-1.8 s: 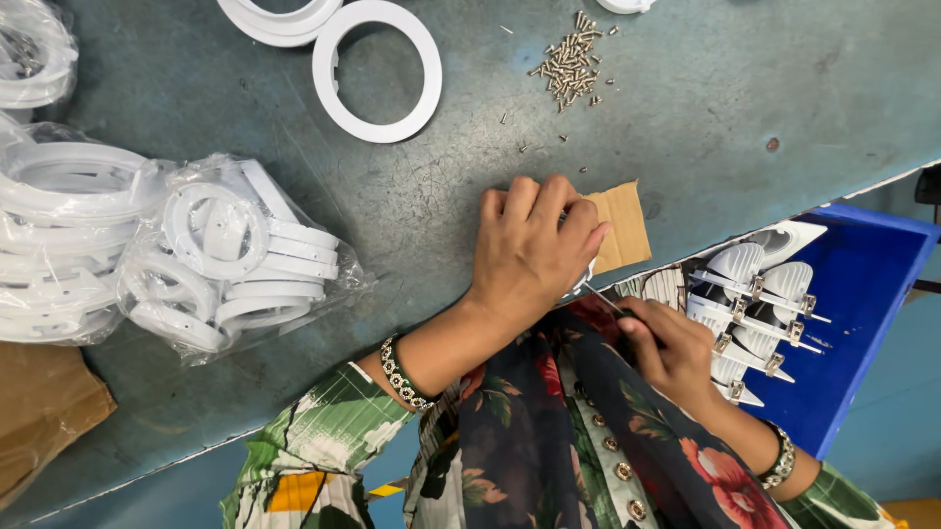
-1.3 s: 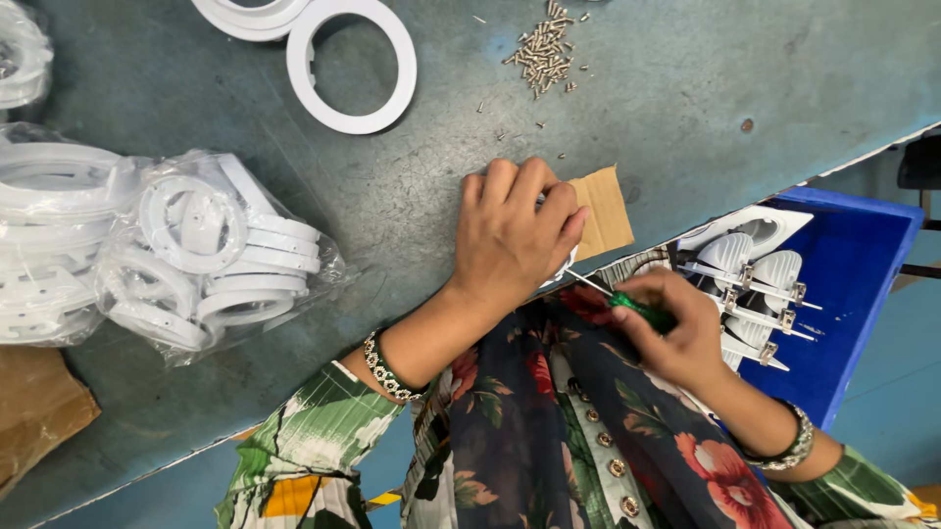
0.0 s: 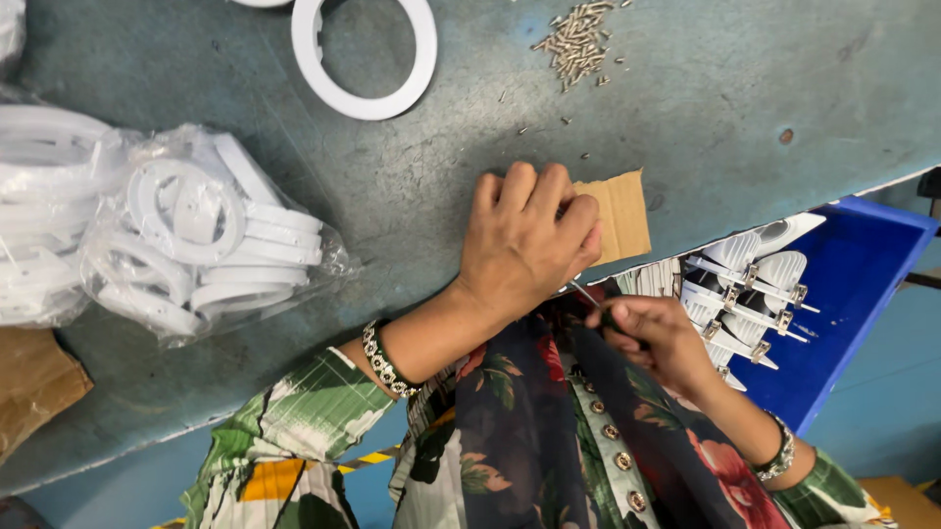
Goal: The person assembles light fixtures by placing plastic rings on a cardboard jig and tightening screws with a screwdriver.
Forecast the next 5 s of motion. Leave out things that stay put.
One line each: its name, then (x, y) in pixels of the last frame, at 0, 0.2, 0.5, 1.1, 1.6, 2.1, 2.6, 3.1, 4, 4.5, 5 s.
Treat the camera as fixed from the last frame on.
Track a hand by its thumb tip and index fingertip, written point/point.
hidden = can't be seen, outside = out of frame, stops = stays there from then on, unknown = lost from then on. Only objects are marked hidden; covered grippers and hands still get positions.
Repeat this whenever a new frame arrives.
green-handled screwdriver: (606, 313) (602, 316) (609, 304) (602, 300) (638, 280) (628, 272) (607, 301) (605, 301) (601, 298) (586, 286) (721, 247)
white two-ring fixture assembly: (544, 240) (538, 243) (533, 244) (542, 246) (554, 249) (539, 285) (576, 267) (568, 253) (568, 242) (560, 244) (601, 327)
left hand: (593, 220)/(570, 219) (591, 220)/(572, 217) (587, 219)/(567, 213) (593, 213)/(572, 206) (585, 305)/(560, 239) (536, 254)/(546, 210) (576, 208)/(575, 173) (595, 199)/(576, 194) (595, 189)/(572, 192) (586, 193)/(567, 191) (566, 330)/(595, 297)
right hand: (616, 307)/(599, 315) (607, 308)/(588, 315) (603, 302)/(613, 284) (615, 281)/(593, 307) (644, 288)/(620, 280) (634, 285)/(629, 261) (602, 310)/(611, 282) (598, 308)/(607, 283) (598, 301)/(594, 283) (609, 270)/(583, 302) (679, 246)/(685, 253)

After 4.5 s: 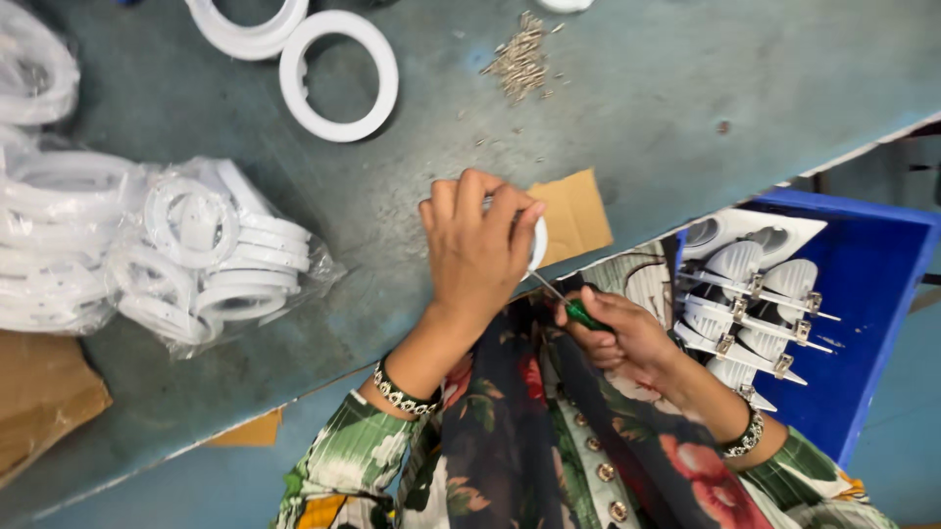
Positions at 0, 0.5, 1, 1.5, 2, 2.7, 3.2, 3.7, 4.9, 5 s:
green-handled screwdriver: (569, 306) (673, 253) (649, 164) (626, 147) (624, 150) (906, 30) outside (682, 178) (655, 206) (649, 206)
white two-ring fixture assembly: (501, 238) (537, 305) (572, 197) (556, 167) (552, 165) outside outside outside stops
large white outer ring: (338, 75) (338, 75) (338, 75) (338, 75) (338, 75) (338, 75) (338, 75) (371, 48) (566, 239) (553, 231)
brown cardboard piece: (556, 220) (556, 220) (556, 220) (556, 220) (556, 220) (556, 220) (556, 220) (556, 220) (579, 215) (569, 215)
left hand: (542, 208)/(527, 208) (535, 333)/(551, 296) (494, 138)/(535, 144) (521, 164)/(533, 121) (520, 173)/(527, 123) (525, 158)/(530, 108) (514, 156)/(521, 128) (395, 92)/(382, 64) (555, 292)/(584, 192) (550, 284)/(559, 179)
right hand: (589, 289)/(568, 322) (633, 253)/(644, 262) (613, 169)/(585, 147) (591, 153)/(577, 156) (592, 153)/(572, 152) (832, 37)/outside outside (634, 190)/(644, 155) (619, 235)/(632, 194) (616, 236)/(645, 213)

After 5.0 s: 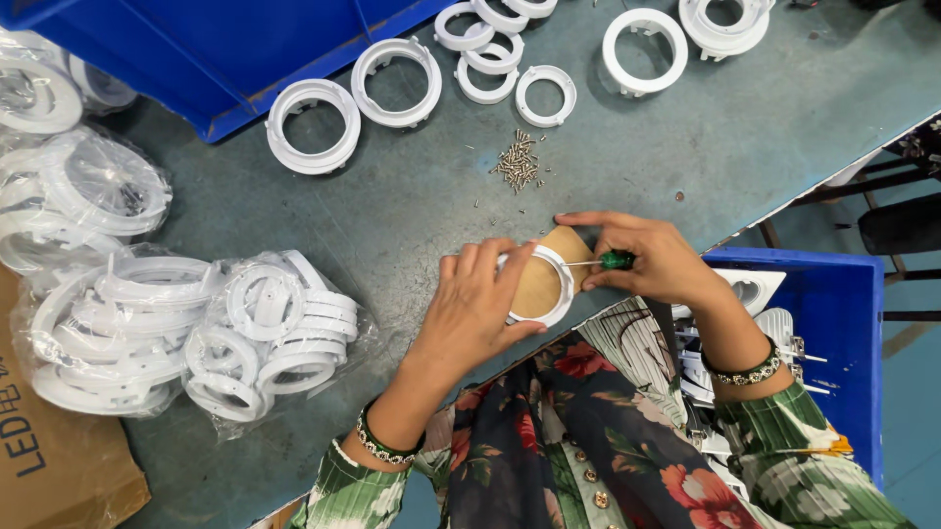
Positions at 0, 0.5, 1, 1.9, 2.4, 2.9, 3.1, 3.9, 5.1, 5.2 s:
green-handled screwdriver: (607, 260) (602, 265) (748, 214) (628, 234) (603, 246) (644, 233) (627, 266) (596, 277) (647, 229) (641, 233)
large white outer ring: (532, 287) (524, 279) (534, 283) (534, 283) (539, 280) (546, 293) (534, 289) (519, 286) (511, 288) (511, 288)
small white inner ring: (545, 96) (545, 96) (545, 96) (520, 290) (529, 278) (536, 292) (527, 288) (520, 285) (511, 288) (511, 288)
brown cardboard piece: (541, 270) (537, 270) (566, 287) (566, 287) (566, 287) (566, 287) (566, 287) (525, 284) stops
left hand: (539, 334)/(530, 246) (541, 326)/(512, 242) (542, 222)/(536, 184) (542, 338)/(544, 321) (543, 314)/(560, 294) (572, 337)/(563, 272) (540, 310)/(536, 289) (545, 288)/(537, 280) (488, 226)/(483, 210) (497, 217)/(498, 204)
right hand: (587, 288)/(605, 266) (577, 304)/(604, 261) (763, 214)/(723, 228) (606, 249)/(604, 252) (590, 259)/(580, 255) (630, 242)/(619, 241) (593, 291)/(602, 267) (561, 295)/(584, 278) (660, 243)/(625, 224) (655, 242)/(621, 224)

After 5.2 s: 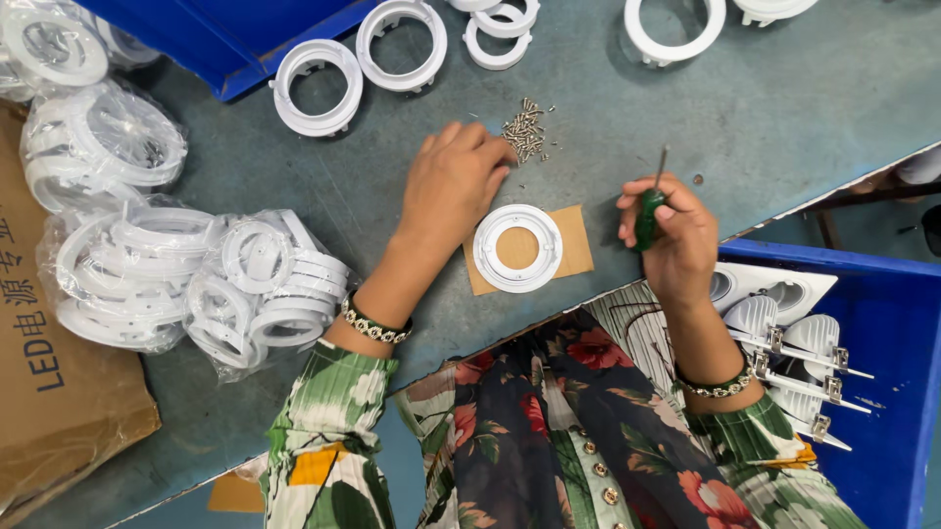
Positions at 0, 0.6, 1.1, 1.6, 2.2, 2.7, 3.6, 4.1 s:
green-handled screwdriver: (653, 198) (625, 189) (605, 191) (599, 198) (602, 203) (667, 224) (649, 248) (609, 264)
large white outer ring: (518, 248) (518, 248) (518, 248) (518, 248) (518, 248) (527, 245) (542, 251) (534, 246)
small white inner ring: (518, 248) (518, 248) (518, 248) (518, 248) (518, 248) (527, 245) (542, 251) (534, 246)
small metal screw: hidden hidden (549, 165) (547, 179) (547, 182) (622, 198) (608, 216) (573, 230)
left hand: (507, 174)/(509, 160) (522, 165)/(515, 156) (538, 175)/(542, 161) (537, 183)/(546, 170) (532, 197)/(522, 117) (541, 294)/(552, 193) (559, 306)/(556, 207) (484, 264)/(459, 216)
right hand: (666, 208)/(633, 188) (627, 204)/(616, 176) (605, 203)/(618, 181) (601, 206)/(613, 190) (602, 213)/(614, 197) (661, 239)/(678, 218) (647, 263)/(661, 240) (611, 278)/(612, 255)

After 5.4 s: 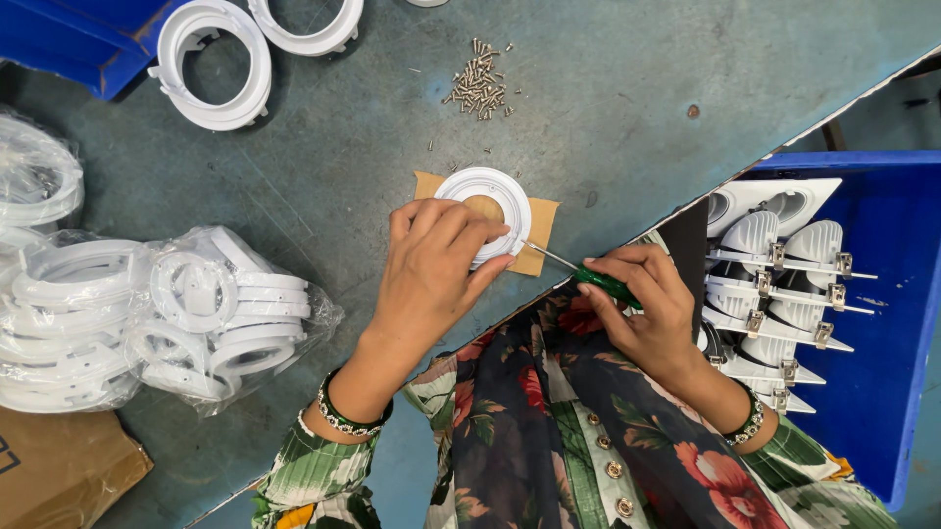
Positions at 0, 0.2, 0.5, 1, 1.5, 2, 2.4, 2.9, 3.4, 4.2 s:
green-handled screwdriver: (581, 272) (579, 274) (580, 274) (579, 274) (582, 277) (588, 280) (589, 275) (592, 287) (592, 290) (595, 303)
large white outer ring: (482, 216) (480, 217) (481, 219) (480, 219) (483, 226) (482, 226) (481, 225) (485, 232) stops
small white inner ring: (482, 216) (480, 218) (481, 220) (480, 221) (483, 227) (482, 227) (481, 226) (485, 234) stops
small metal screw: (528, 244) (526, 244) (527, 246) (524, 246) (528, 256) (537, 264) (535, 261) (540, 269) (541, 271) (553, 280)
left hand: (508, 263)/(503, 227) (508, 265)/(502, 230) (508, 267)/(502, 232) (507, 268)/(501, 233) (511, 275)/(506, 243) (513, 272)/(506, 243) (512, 272)/(504, 244) (516, 279)/(509, 249) stops
right hand: (583, 284)/(594, 264) (583, 283)/(592, 263) (583, 286)/(591, 263) (582, 286)/(588, 263) (578, 286)/(600, 263) (584, 291)/(605, 263) (587, 283)/(600, 266) (587, 295)/(608, 282) (586, 300)/(605, 284) (612, 297)/(590, 311)

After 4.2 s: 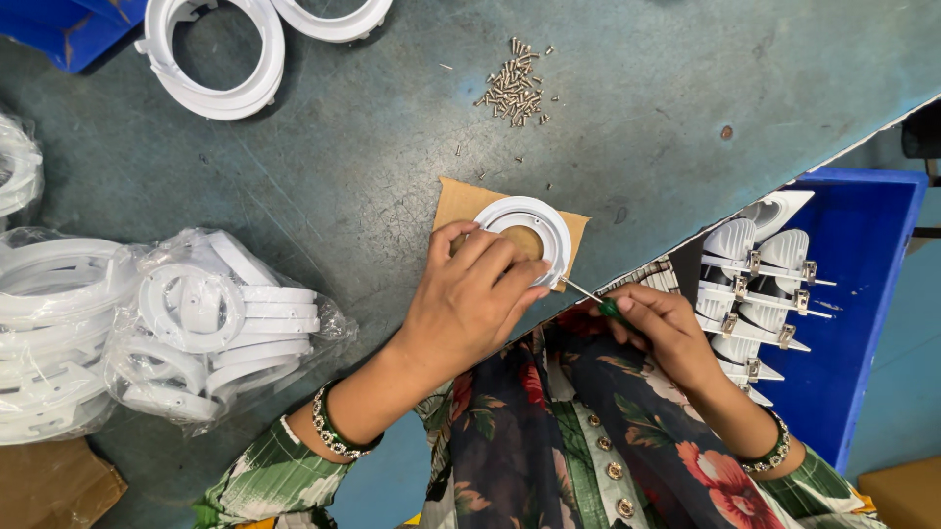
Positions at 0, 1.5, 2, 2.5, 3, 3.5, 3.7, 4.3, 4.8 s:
small metal screw: (563, 279) (564, 281) (573, 280) stops
left hand: (545, 296)/(545, 265) (538, 300)/(541, 270) (534, 298)/(530, 271) (525, 288)/(522, 269) (522, 288)/(523, 265) (525, 286)/(529, 262) (524, 285)/(530, 261) stops
right hand: (625, 300)/(598, 311) (604, 316)/(627, 302) (613, 314)/(633, 298) (621, 315)/(632, 311) (612, 310)/(634, 297) (630, 298)/(630, 297) (611, 310)/(638, 294) (628, 293)/(609, 321) (630, 290)/(608, 318)

